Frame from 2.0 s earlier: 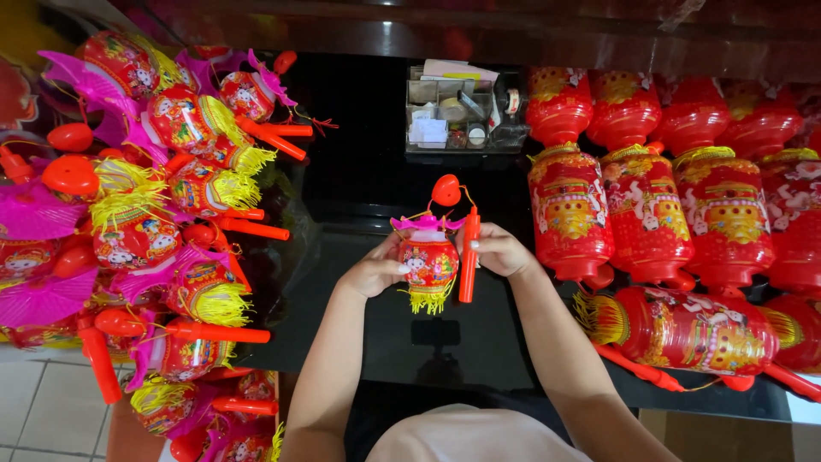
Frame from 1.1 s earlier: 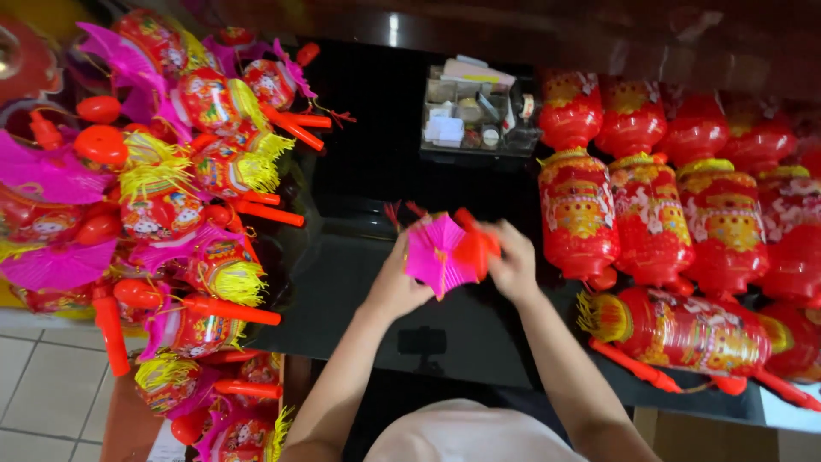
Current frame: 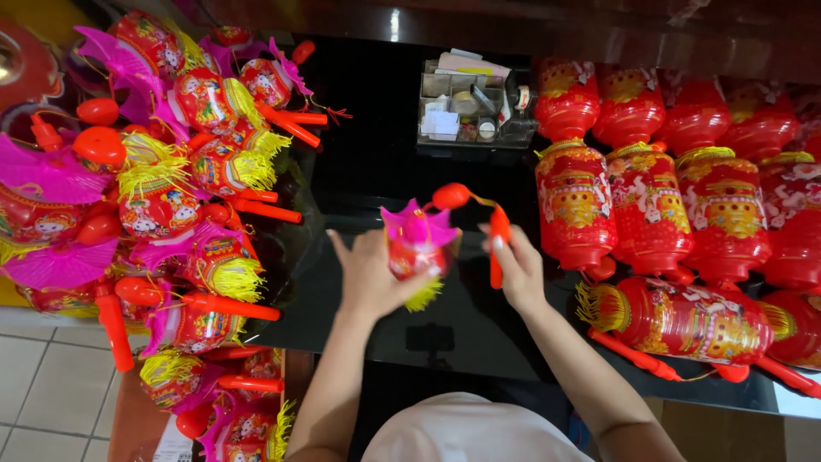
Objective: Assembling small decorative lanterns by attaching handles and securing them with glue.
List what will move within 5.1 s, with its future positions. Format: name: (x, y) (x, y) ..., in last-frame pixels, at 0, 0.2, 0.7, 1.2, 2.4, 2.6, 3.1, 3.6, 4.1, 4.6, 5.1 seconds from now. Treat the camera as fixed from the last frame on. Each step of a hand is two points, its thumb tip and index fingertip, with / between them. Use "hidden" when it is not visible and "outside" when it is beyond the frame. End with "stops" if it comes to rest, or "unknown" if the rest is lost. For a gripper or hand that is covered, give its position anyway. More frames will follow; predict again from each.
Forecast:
small round red lantern with pink top and yellow tassel: (416, 252) (383, 244) (345, 220) stops
red plastic handle tube: (498, 253) (475, 251) (489, 243) (483, 245) (471, 226) (472, 226) (471, 226) (469, 225) (470, 226) (450, 240) (429, 246)
small red handle cap on a cord: (498, 213) (463, 211) (474, 207) (459, 214) (433, 203) (433, 203) (432, 202) (430, 202) (431, 203) (427, 199) (423, 200)
left hand: (436, 273)/(399, 243) (401, 253)/(360, 233) (484, 221)/(488, 210) (468, 226)/(476, 209) (446, 207)/(450, 198) (444, 207)/(448, 198) (444, 206)/(449, 197) (444, 202)/(447, 201) (441, 198)/(447, 202) (424, 189)/(437, 196) (415, 191)/(436, 192)
right hand: (497, 238)/(486, 228) (475, 226)/(455, 225) (488, 227)/(473, 230) (487, 235)/(470, 242) (478, 238)/(482, 237) (473, 238)/(483, 231) (472, 237)/(481, 228) (473, 236)/(479, 224) (474, 236)/(482, 228) (453, 256)/(450, 248) (423, 256)/(422, 247)

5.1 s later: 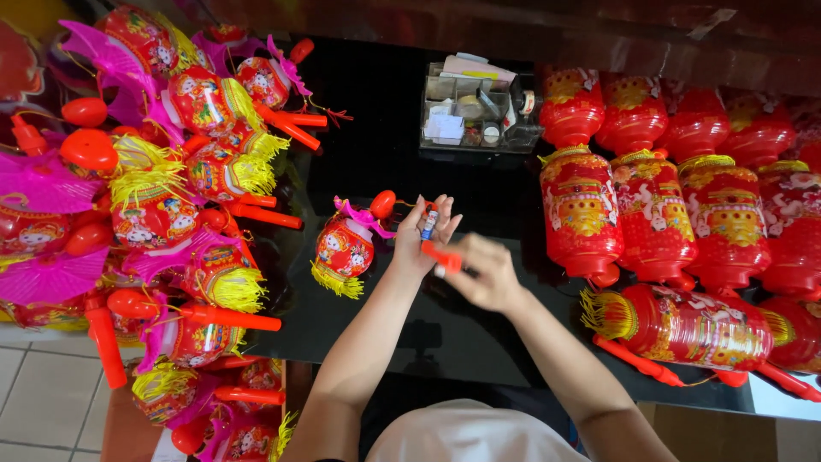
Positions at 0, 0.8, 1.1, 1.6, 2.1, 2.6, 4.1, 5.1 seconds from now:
red plastic handle tube: (443, 258) (449, 230) (453, 228) (470, 207) (500, 225) (471, 242) stops
small red handle cap on a cord: (428, 207) (430, 210) (427, 206) (422, 211) (446, 210) (442, 213) (440, 205) (436, 203)
blue and white AA battery: (428, 226) hidden hidden hidden (470, 209) stops
left hand: (420, 197)/(441, 198) (432, 203)/(449, 203) (435, 202)/(447, 202) (421, 203)/(433, 211) (443, 200)/(454, 207) (444, 203)/(454, 206) (455, 209)/(453, 204) (446, 211)/(445, 192)
right hand: (437, 267)/(436, 258) (431, 236)/(446, 221) (439, 236)/(446, 215) (463, 211)/(470, 193) (509, 214)/(503, 201) (473, 257)/(478, 246) (477, 251)/(477, 259) (471, 254)/(484, 241)

